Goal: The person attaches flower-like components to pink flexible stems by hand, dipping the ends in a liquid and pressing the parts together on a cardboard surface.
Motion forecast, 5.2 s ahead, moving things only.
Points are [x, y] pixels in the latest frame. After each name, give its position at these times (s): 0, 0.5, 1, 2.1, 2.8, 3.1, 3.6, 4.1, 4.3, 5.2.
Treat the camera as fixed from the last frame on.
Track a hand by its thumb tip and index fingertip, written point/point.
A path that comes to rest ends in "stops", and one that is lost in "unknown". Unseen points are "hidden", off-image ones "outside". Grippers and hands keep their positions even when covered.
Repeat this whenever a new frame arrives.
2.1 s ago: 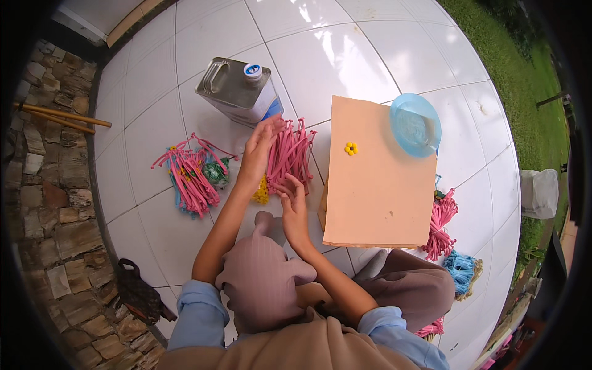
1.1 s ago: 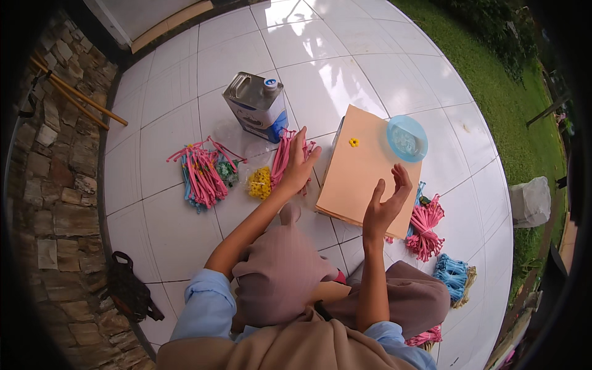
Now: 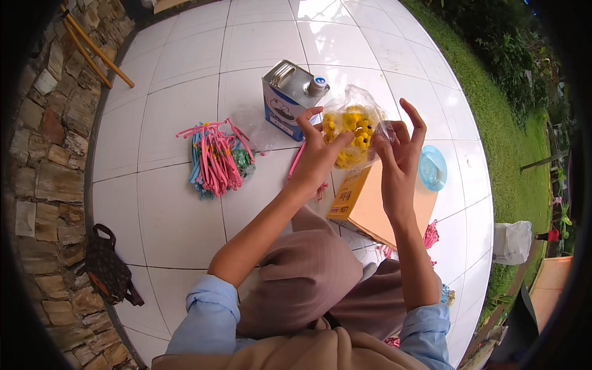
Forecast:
clear bag of yellow flowers: [352, 132] [414, 202] [408, 200] [438, 196] stops
left hand: [345, 134]/[321, 114] [392, 174]/[390, 162] [391, 182]/[397, 164] [427, 202]/[425, 195] [421, 190]/[419, 188] [421, 191]/[419, 189] [416, 188]/[413, 185] [419, 190]/[418, 180] [416, 191]/[414, 182] [427, 192]/[423, 181]
right hand: [379, 137]/[402, 105] [429, 191]/[448, 171] [397, 188]/[410, 169] [435, 206]/[448, 194] [426, 198]/[442, 185] [428, 198]/[440, 184] [426, 187]/[432, 175] [418, 195]/[427, 185] [413, 196]/[421, 185] [434, 204]/[450, 190]

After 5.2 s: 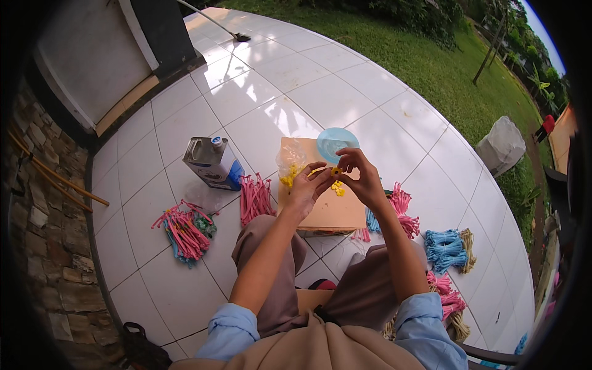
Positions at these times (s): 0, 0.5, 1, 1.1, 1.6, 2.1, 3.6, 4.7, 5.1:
clear bag of yellow flowers: [290, 169] [290, 169] [290, 169] [290, 169] [290, 169] [298, 184] [291, 170] stops
small yellow flower: hidden hidden [336, 184] [323, 191] [325, 200] stops
left hand: [327, 170]/[324, 164] [330, 181]/[326, 176] [333, 185]/[331, 181] [328, 190]/[327, 187] [320, 176]/[321, 173] [299, 161]/[288, 164] [347, 171]/[346, 161] [335, 164]/[336, 162] [328, 166]/[326, 161]
right hand: [337, 175]/[340, 155] [341, 180]/[345, 167] [341, 176]/[347, 165] [346, 171]/[354, 163] [348, 164]/[352, 156] [305, 163]/[303, 146] [348, 168]/[361, 147] [345, 166]/[353, 152] [341, 162]/[345, 157]

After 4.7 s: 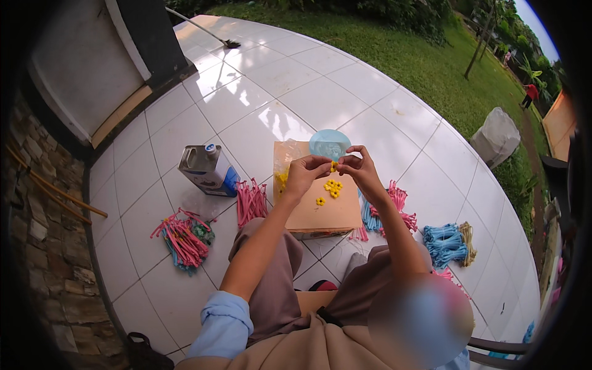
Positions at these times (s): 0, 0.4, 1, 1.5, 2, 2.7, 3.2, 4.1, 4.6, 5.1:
clear bag of yellow flowers: [285, 172] [285, 172] [285, 172] [296, 175] [299, 184] [296, 181] [296, 181] [298, 176] [210, 177] [217, 222]
left hand: [329, 165]/[330, 163] [322, 167]/[320, 163] [321, 169]/[318, 166] [282, 151]/[269, 149] [296, 162]/[290, 161] [304, 160]/[302, 151] [287, 152]/[283, 153] [288, 150]/[272, 157] [201, 179]/[199, 173] [208, 230]/[201, 224]
right hand: [339, 167]/[347, 152] [334, 163]/[339, 158] [331, 166]/[335, 156] [315, 149]/[315, 135] [308, 169]/[302, 155] [310, 156]/[320, 136] [296, 159]/[304, 141] [309, 179]/[321, 144] [214, 195]/[209, 157] [215, 228]/[207, 202]

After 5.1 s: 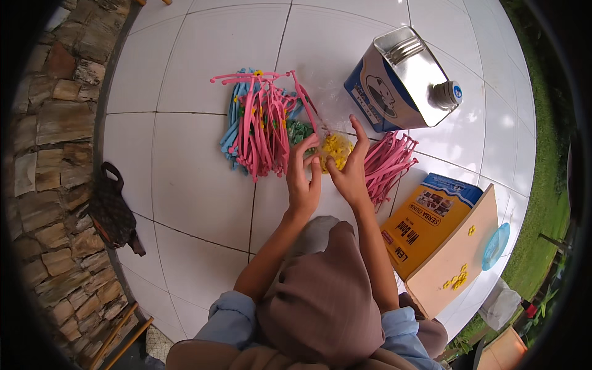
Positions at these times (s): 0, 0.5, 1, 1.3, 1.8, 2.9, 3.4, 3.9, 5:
clear bag of green flowers: [299, 133] [301, 137] [404, 188] [506, 287] [464, 268] [458, 262] [458, 262] [458, 262] [471, 298]
small bunch of pink stems with flowers: hidden hidden hidden hidden hidden hidden [402, 170] [295, 136] [311, 155]
left hand: [317, 154]/[312, 134] [299, 142]/[297, 123] [342, 175]/[332, 91] [496, 336]/[532, 208] [483, 259]/[478, 229] [375, 184]/[390, 178] [393, 171]/[399, 165] [286, 115]/[280, 103] [487, 243]/[494, 234]
right hand: [326, 154]/[352, 116] [307, 137]/[306, 112] [452, 178]/[490, 154] [522, 250]/[538, 233] [478, 264]/[488, 255] [377, 197]/[385, 188] [406, 178]/[427, 161] [302, 117]/[313, 92] [485, 267]/[499, 261]

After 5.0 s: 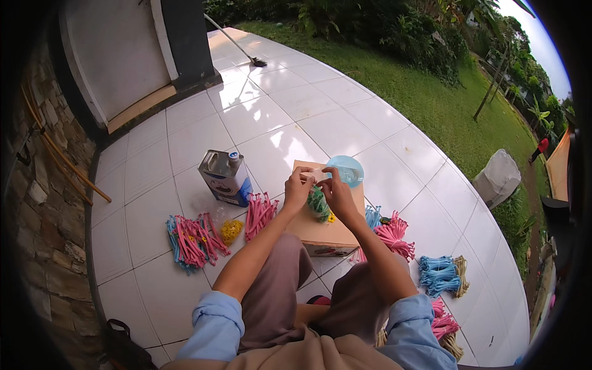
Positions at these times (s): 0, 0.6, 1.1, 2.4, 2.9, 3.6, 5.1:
left hand: [314, 178]/[312, 171] [310, 195]/[295, 188] [305, 189]/[301, 188] [326, 188]/[324, 185] [339, 194]/[338, 192] [342, 215]/[343, 211] [305, 184]/[303, 182]
right hand: [325, 183]/[326, 171] [319, 194]/[324, 179] [320, 191]/[321, 173] [343, 214]/[348, 199] [341, 201]/[347, 189] [352, 219]/[359, 208] [316, 193]/[323, 180]

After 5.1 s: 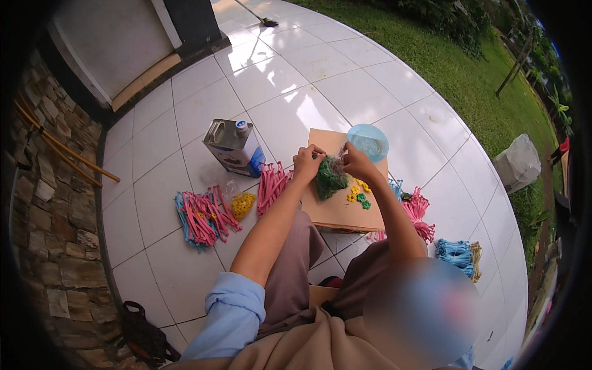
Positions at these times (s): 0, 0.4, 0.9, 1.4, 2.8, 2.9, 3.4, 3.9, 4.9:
clear bag of green flowers: [330, 177] [328, 176] [327, 174] [318, 161] [328, 171] [325, 172] [325, 164] [334, 165] [326, 160]
left hand: [324, 155]/[321, 152] [323, 159]/[314, 147] [321, 155]/[315, 146] [360, 159]/[362, 151] [319, 166]/[307, 155] [320, 172]/[304, 159] [320, 163]/[305, 154] [331, 152]/[323, 143] [361, 162]/[357, 157]
right hand: [336, 166]/[344, 152] [328, 168]/[340, 150] [329, 161]/[338, 145] [363, 157]/[370, 141] [337, 158]/[341, 152] [327, 161]/[342, 149] [334, 171]/[335, 154] [356, 156]/[369, 139] [372, 165]/[382, 150]

